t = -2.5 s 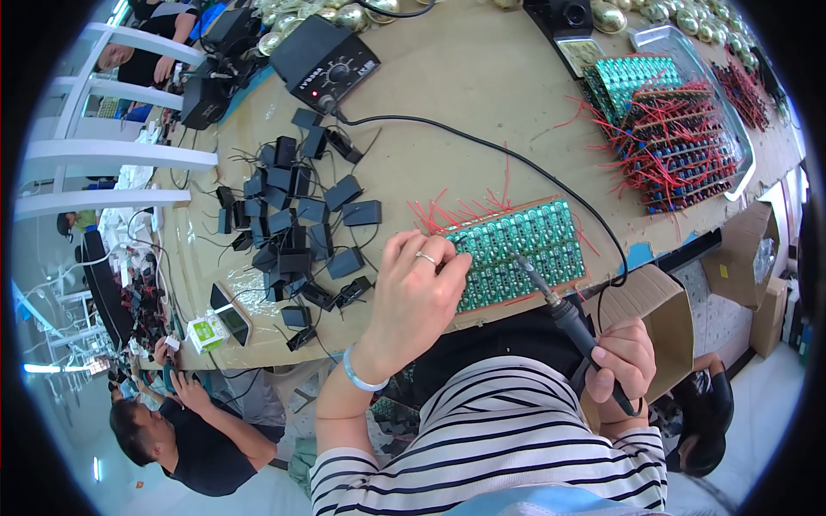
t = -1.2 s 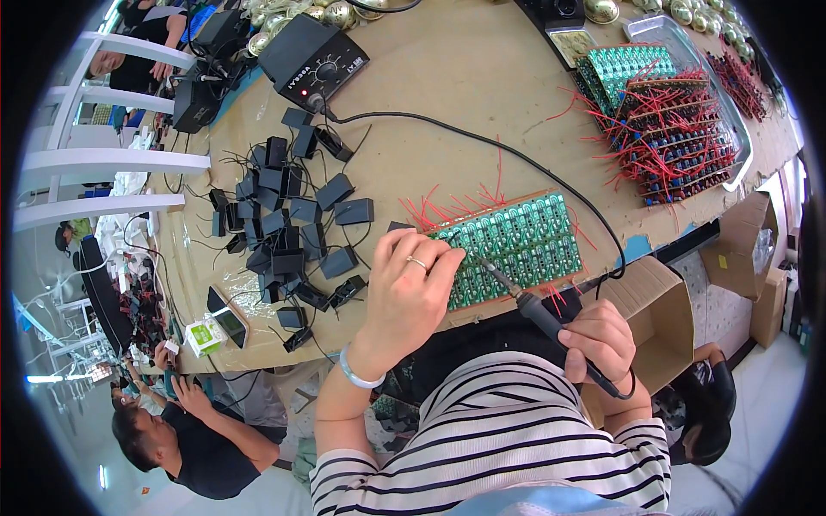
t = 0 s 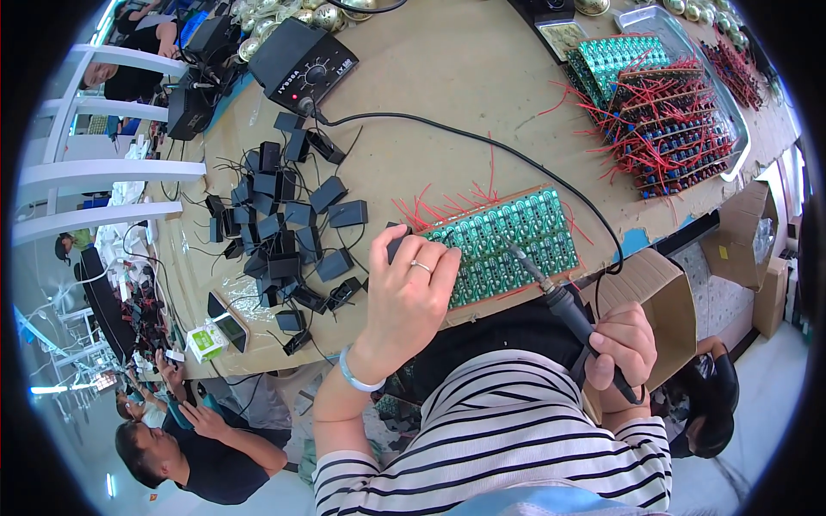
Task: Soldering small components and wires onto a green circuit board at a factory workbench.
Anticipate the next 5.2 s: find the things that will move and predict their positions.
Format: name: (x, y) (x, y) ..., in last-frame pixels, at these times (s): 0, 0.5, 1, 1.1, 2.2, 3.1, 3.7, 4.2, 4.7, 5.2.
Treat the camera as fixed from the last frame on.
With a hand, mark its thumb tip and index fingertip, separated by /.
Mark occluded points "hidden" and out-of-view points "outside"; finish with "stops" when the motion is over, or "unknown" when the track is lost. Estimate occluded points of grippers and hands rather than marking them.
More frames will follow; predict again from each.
black soldering iron: (572, 319) (570, 319) (571, 318) (568, 316) (566, 303) (546, 296) (569, 302) (567, 300) (574, 301) (569, 310)
small black wired box: (398, 240) (395, 234) (396, 232) (391, 233) hidden hidden hidden hidden (383, 292) (383, 292)
small black wired box: (334, 264) (334, 264) (334, 264) (334, 264) (379, 235) (392, 228) stops
left hand: (443, 267)/(452, 251) (444, 268)/(453, 252) (444, 271)/(451, 250) (439, 268)/(448, 250) (440, 246)/(459, 221) (458, 236)/(459, 229) (455, 237)/(458, 230) (452, 238)/(454, 228) (448, 205)/(447, 200) (446, 259)/(450, 247)
right hand: (595, 349)/(594, 333) (593, 350)/(591, 335) (594, 348)/(593, 334) (592, 348)/(590, 333) (589, 323)/(587, 316) (567, 323)/(568, 313) (589, 330)/(588, 318) (589, 329)/(589, 318) (597, 328)/(596, 317) (594, 335)/(592, 326)

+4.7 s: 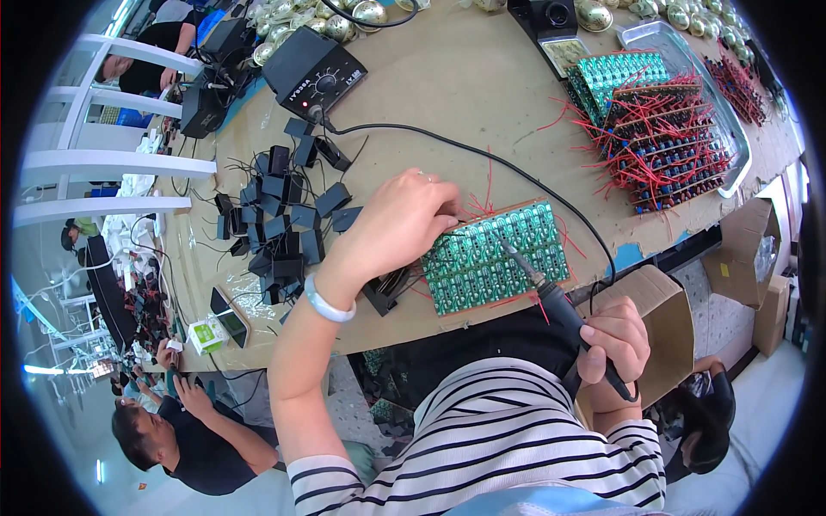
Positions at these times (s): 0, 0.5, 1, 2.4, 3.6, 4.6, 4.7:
black soldering iron: (564, 311) (559, 320) (541, 321) (571, 320) (576, 315) (553, 304) (550, 303)
left hand: (447, 215)/(446, 210) (442, 266)/(447, 255) (445, 267)/(458, 257) (446, 243)/(445, 230) (340, 268)/(354, 256) (459, 227)/(457, 221) (461, 226)/(459, 220)
right hand: (586, 339)/(585, 327) (583, 345)/(581, 336) (562, 345)/(561, 336) (590, 357)/(591, 342) (605, 358)/(605, 341) (574, 328)/(575, 322) (571, 325)/(571, 318)

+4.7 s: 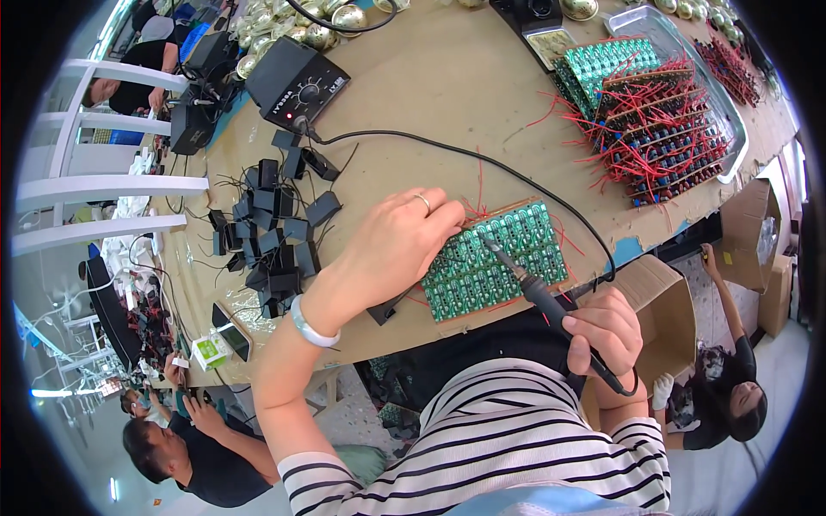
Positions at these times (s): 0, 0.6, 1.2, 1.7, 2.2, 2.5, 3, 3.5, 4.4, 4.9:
black soldering iron: (547, 304) (534, 305) (559, 312) (563, 313) (564, 322) (554, 325) (542, 327) (561, 335) (552, 327) (544, 329)
left hand: (453, 231)/(450, 225) (446, 239)/(451, 227) (452, 236)/(451, 228) (410, 255)/(434, 240) (450, 246)/(456, 239) (451, 260)/(462, 251) (460, 258)/(462, 249) (460, 262)/(460, 254) (461, 257)/(464, 250) (458, 262)/(463, 252)
right hand: (570, 326)/(569, 319) (553, 333)/(552, 322) (576, 347)/(576, 331) (583, 343)/(582, 331) (585, 352)/(585, 340) (575, 350)/(573, 340) (561, 354)/(559, 345) (570, 375)/(575, 359) (566, 349)/(574, 343) (564, 349)/(568, 346)

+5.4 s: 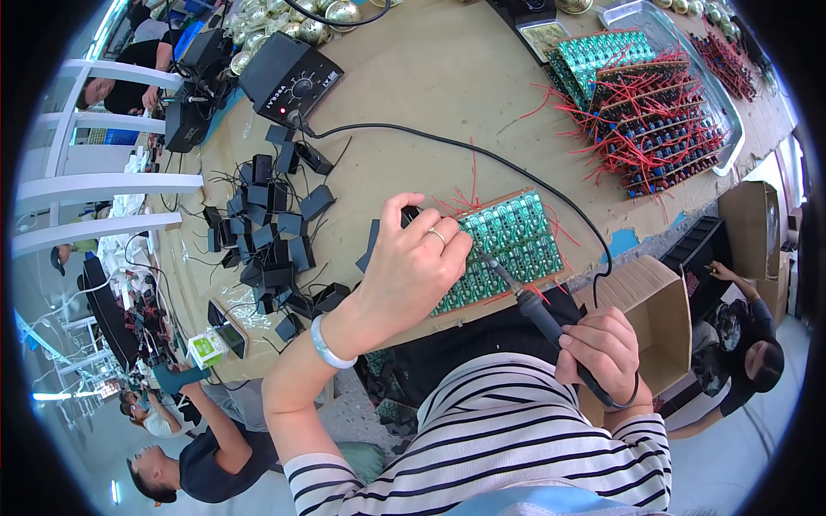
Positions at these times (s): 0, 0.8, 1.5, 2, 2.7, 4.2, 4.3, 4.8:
black soldering iron: (543, 320) (566, 315) (576, 312) (567, 302) (549, 293) (541, 295) stops
small black wired box: (314, 159) (314, 159) (320, 162) hidden hidden (412, 194) (411, 194) hidden
left hand: (454, 255)/(458, 244) (450, 255)/(455, 244) (317, 154)/(316, 141) (414, 185)/(449, 169) (447, 226)/(457, 219) (450, 233)/(452, 228) (451, 234)/(454, 228) (461, 228)/(457, 222)
right hand: (562, 341)/(566, 337) (588, 344)/(594, 338) (602, 342)/(608, 337) (586, 316)/(593, 316) (572, 310)/(576, 310) (556, 322)/(562, 320) (553, 325)/(560, 324) (550, 334)/(556, 332)

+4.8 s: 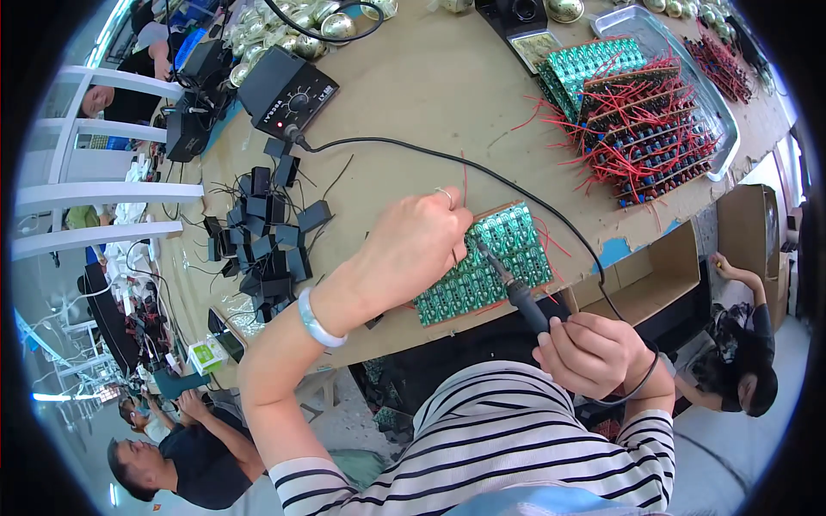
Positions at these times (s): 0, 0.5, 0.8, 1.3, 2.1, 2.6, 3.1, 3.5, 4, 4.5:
black soldering iron: (530, 310) (571, 303) (571, 310) (563, 324) (554, 322) (546, 322) (539, 325) (572, 322) (554, 324) (541, 326)
left hand: (453, 239)/(448, 234) (452, 241)/(448, 235) (451, 249)/(460, 227) (407, 255)/(436, 243) (460, 256)/(462, 246) stops
right hand: (540, 342)/(546, 341) (581, 334)/(588, 329) (587, 340)/(593, 335) (581, 351)/(588, 346) (572, 347)/(578, 342) (562, 344)/(567, 340) (555, 351)/(561, 352) (585, 354)/(592, 349) (570, 352)/(577, 347) (553, 353)/(562, 346)

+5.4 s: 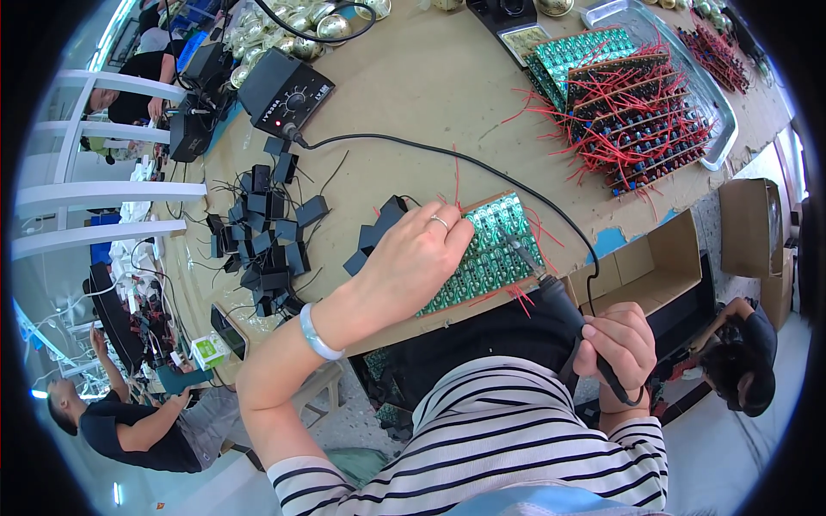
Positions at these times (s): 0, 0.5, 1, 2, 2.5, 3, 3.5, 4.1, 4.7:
black soldering iron: (564, 308) (575, 307) (572, 300) (548, 294) (537, 288) (562, 295) (569, 301) (557, 305) (544, 309)
left hand: (451, 248)/(458, 238) (444, 230)/(443, 211) (304, 185)/(309, 177) (459, 215)/(457, 211) (451, 212)/(448, 209) (455, 214)/(446, 208) (450, 217)/(451, 210) (448, 239)/(462, 233) (454, 237)/(463, 234)
right hand: (580, 330)/(586, 328) (593, 335)/(600, 330) (590, 328)/(598, 326) (566, 314)/(573, 310) (554, 311)/(559, 307) (577, 326)/(585, 321) (586, 329)/(594, 324) (578, 331)/(584, 328) (562, 333)/(567, 330)

